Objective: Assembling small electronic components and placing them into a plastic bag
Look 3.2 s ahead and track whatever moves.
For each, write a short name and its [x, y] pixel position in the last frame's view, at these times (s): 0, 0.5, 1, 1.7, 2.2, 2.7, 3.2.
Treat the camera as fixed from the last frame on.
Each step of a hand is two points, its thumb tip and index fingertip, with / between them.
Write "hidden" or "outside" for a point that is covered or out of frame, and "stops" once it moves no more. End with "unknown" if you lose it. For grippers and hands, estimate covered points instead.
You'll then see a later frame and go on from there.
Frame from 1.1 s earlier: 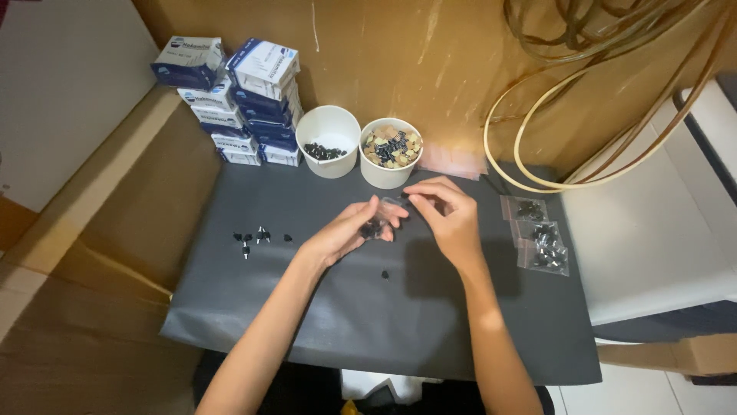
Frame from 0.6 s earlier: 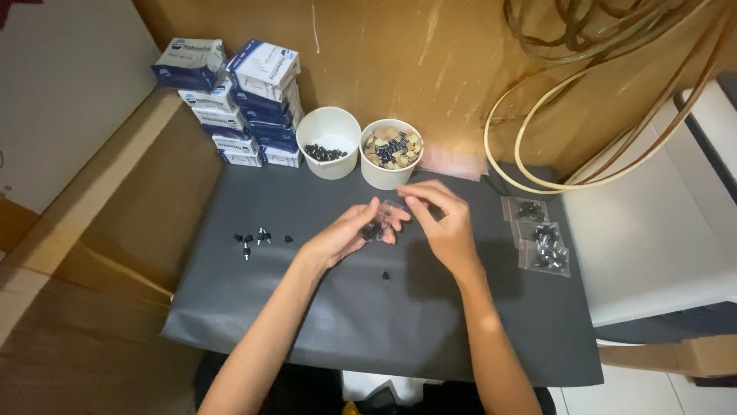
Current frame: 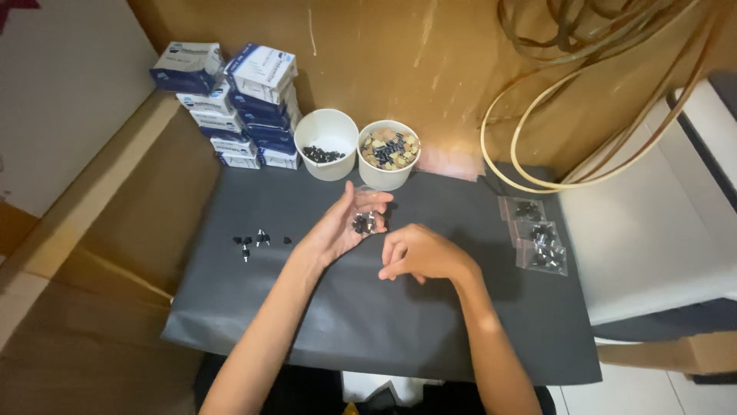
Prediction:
small clear zip bag of components: [365, 216] [362, 213] [377, 225] [378, 230] [375, 224] [391, 212] [389, 213]
left hand: [348, 181]/[389, 198] [345, 179]/[386, 193] [370, 196]/[401, 212] [375, 202]/[400, 220] [378, 190]/[401, 203] [389, 210]/[394, 205] [388, 207]/[389, 196]
right hand: [382, 279]/[386, 270] [389, 268]/[384, 260] [412, 197]/[414, 185] [398, 201]/[393, 200] [389, 213]/[389, 198] [402, 201]/[401, 195] [394, 203]/[393, 196]

